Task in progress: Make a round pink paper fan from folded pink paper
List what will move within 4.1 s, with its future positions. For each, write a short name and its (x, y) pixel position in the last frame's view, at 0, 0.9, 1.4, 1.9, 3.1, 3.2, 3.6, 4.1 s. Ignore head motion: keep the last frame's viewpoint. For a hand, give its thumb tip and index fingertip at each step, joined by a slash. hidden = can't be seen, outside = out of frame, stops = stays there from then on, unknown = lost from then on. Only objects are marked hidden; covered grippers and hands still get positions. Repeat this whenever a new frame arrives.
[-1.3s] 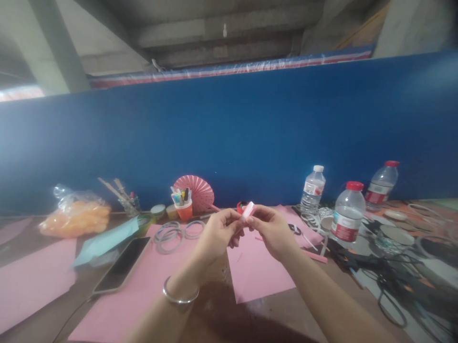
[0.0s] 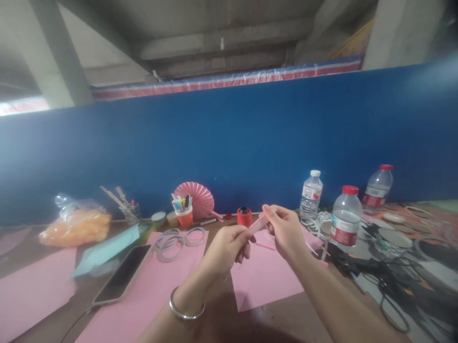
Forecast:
pleated pink paper fan: (258, 225) (242, 223) (245, 232) (246, 235) (244, 235) (235, 229) (201, 213) (186, 211)
white tape backing strip: hidden (242, 221) hidden hidden hidden (246, 229) (230, 223) (256, 240)
left hand: (252, 230)/(255, 244) (235, 227)/(239, 219) (241, 238)/(248, 232) (243, 238)/(250, 234) (243, 239)/(249, 235) (238, 231)/(238, 223) (183, 201)/(182, 196) (166, 197)/(167, 195)
right hand: (263, 207)/(265, 223) (254, 225)/(251, 217) (255, 236)/(246, 238) (253, 236)/(249, 241) (255, 235)/(253, 239) (255, 230)/(254, 234) (250, 230)/(250, 235) (263, 241)/(266, 247)

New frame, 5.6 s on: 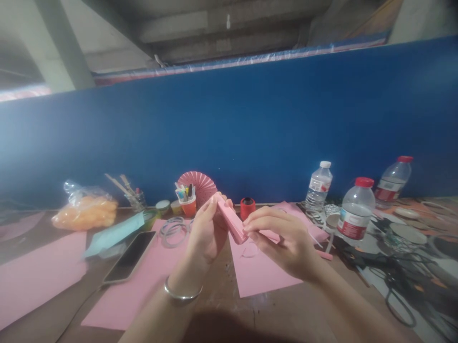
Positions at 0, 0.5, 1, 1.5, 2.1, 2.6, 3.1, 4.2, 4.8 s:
pleated pink paper fan: (232, 221) (226, 216) (227, 220) (228, 220) (218, 213) (226, 218) (228, 217) (242, 218) (234, 232)
narrow folded pink paper strip: (322, 254) (322, 254) (322, 254) (322, 254) (322, 254) (322, 254) (294, 244) (259, 212) (257, 214)
left hand: (218, 197)/(223, 198) (209, 195)/(212, 192) (211, 198)/(214, 194) (212, 198)/(216, 197) (199, 192)/(203, 192) (218, 196)/(218, 193) (221, 197)/(222, 193) (234, 207)/(235, 202) (231, 205)/(235, 201)
right hand: (254, 234)/(248, 238) (249, 234)/(249, 236) (245, 239)/(242, 224) (237, 235)/(237, 223) (274, 202)/(263, 201) (267, 213)/(264, 217) (268, 235)/(273, 237) (254, 217)/(247, 207) (258, 215)/(255, 218)

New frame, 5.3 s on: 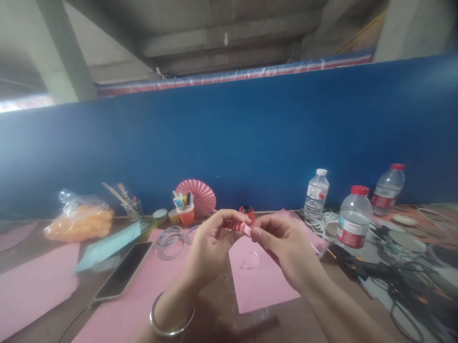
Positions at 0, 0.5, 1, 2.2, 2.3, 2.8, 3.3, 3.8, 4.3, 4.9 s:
pleated pink paper fan: (242, 229) (242, 229) (245, 231) (246, 233) (246, 233) (244, 242) (232, 237) (221, 225) (218, 226) (215, 227)
narrow folded pink paper strip: (248, 230) (248, 229) (247, 231) (248, 234) (249, 233) (265, 270) (247, 272) (237, 262) (230, 249) (228, 258)
left hand: (241, 229)/(244, 223) (246, 231)/(247, 225) (248, 234)/(249, 227) (250, 237)/(250, 228) (250, 237)/(250, 229) (240, 225)/(239, 216) (226, 213)/(226, 204) (210, 207)/(210, 199) (204, 206)/(202, 201) (200, 208)/(198, 203)
right hand: (249, 229)/(252, 235) (252, 230)/(254, 236) (250, 231)/(256, 238) (251, 231)/(256, 240) (251, 231)/(257, 238) (244, 231)/(249, 239) (238, 240)/(240, 245) (233, 242)/(234, 254) (231, 241)/(233, 253) (229, 242)/(237, 263)

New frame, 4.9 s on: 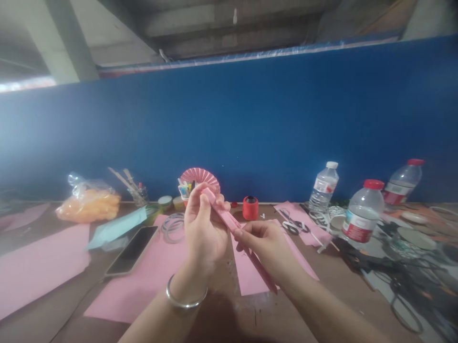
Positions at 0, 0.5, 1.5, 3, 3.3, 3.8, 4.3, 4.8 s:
pleated pink paper fan: (223, 212) (219, 214) (231, 208) (242, 228) (245, 232) (246, 218) (244, 219) (234, 207)
narrow folded pink paper strip: (243, 242) (240, 244) (245, 253) (259, 278) (247, 233) (246, 219) (249, 218) (253, 208)
left hand: (208, 193)/(205, 188) (203, 192)/(199, 187) (235, 200)/(239, 202) (239, 213)/(243, 216) (242, 209)/(241, 210) (243, 219)/(246, 215) (225, 219)/(234, 214) (216, 205)/(218, 207)
right hand: (235, 228)/(243, 249) (233, 234)/(236, 251) (240, 231)/(234, 241) (253, 231)/(246, 261) (240, 230)/(237, 238) (252, 221)/(251, 228) (263, 220)/(263, 226) (272, 204)/(268, 191)

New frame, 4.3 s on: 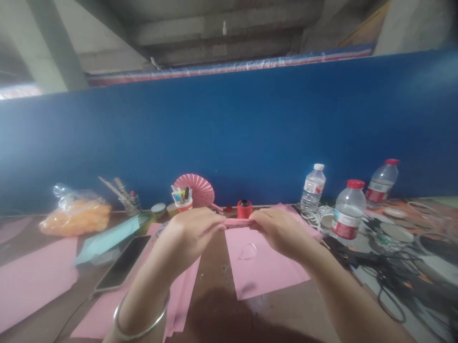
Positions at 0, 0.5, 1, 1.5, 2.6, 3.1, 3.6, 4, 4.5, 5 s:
pleated pink paper fan: (236, 224) (227, 212) (240, 253) stops
narrow folded pink paper strip: (242, 222) (245, 212) hidden hidden (247, 232) stops
thin white tape roll: (168, 239) (168, 239) (168, 239) (175, 230) (209, 231) (226, 226) (233, 209) (240, 247) (220, 235) (217, 239)
piece of white double-sided tape: hidden hidden hidden hidden hidden hidden hidden (247, 220) (238, 221) (238, 220)
left hand: (218, 225)/(227, 219) (209, 211)/(212, 213) (206, 238)/(208, 234) (188, 229)/(187, 230) (202, 217)/(209, 220) (221, 221)/(225, 223) (243, 223)/(244, 219) (247, 228)/(248, 228) (225, 227)/(230, 226) (220, 229)/(223, 229)
right hand: (255, 223)/(256, 230) (263, 208)/(259, 195) (247, 231)/(240, 222) (245, 230)/(239, 223) (263, 205)/(262, 207) (250, 218)/(241, 216) (250, 217)/(245, 214) (253, 213)/(255, 216) stops

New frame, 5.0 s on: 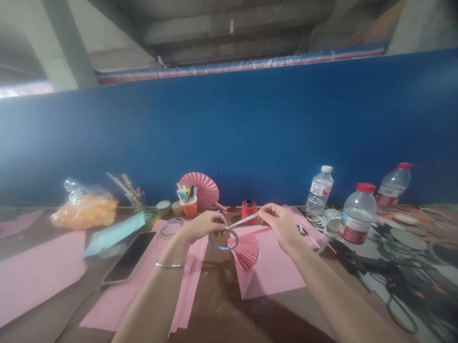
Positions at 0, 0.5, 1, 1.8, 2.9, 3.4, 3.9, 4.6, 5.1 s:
pleated pink paper fan: (245, 252) (245, 252) (245, 252) (245, 252) (251, 252) (255, 251) (247, 229) (248, 216) (256, 238)
narrow folded pink paper strip: (254, 232) (254, 232) (254, 232) hidden (258, 233) (262, 240) (259, 223) hidden hidden
thin white tape roll: (223, 238) (205, 234) (204, 234) (199, 234) stops
piece of white double-sided tape: (243, 220) (227, 231) (241, 216) (242, 220) (265, 209) (266, 206) (264, 208) (256, 230) (253, 229)
left hand: (226, 228)/(228, 228) (211, 232)/(211, 233) (220, 217)/(220, 220) (237, 226)/(243, 227) (235, 245)/(239, 241) (243, 248)/(244, 246) (235, 220)/(235, 215) (248, 217)/(250, 209) (254, 236)/(251, 226)
right hand: (259, 214)/(260, 216) (246, 235)/(245, 237) (269, 209)/(273, 209) (251, 225)/(247, 228) (267, 211)/(264, 209) (268, 209)/(266, 207) (265, 209)/(264, 210) (252, 223)/(255, 224) (257, 230)/(264, 219)

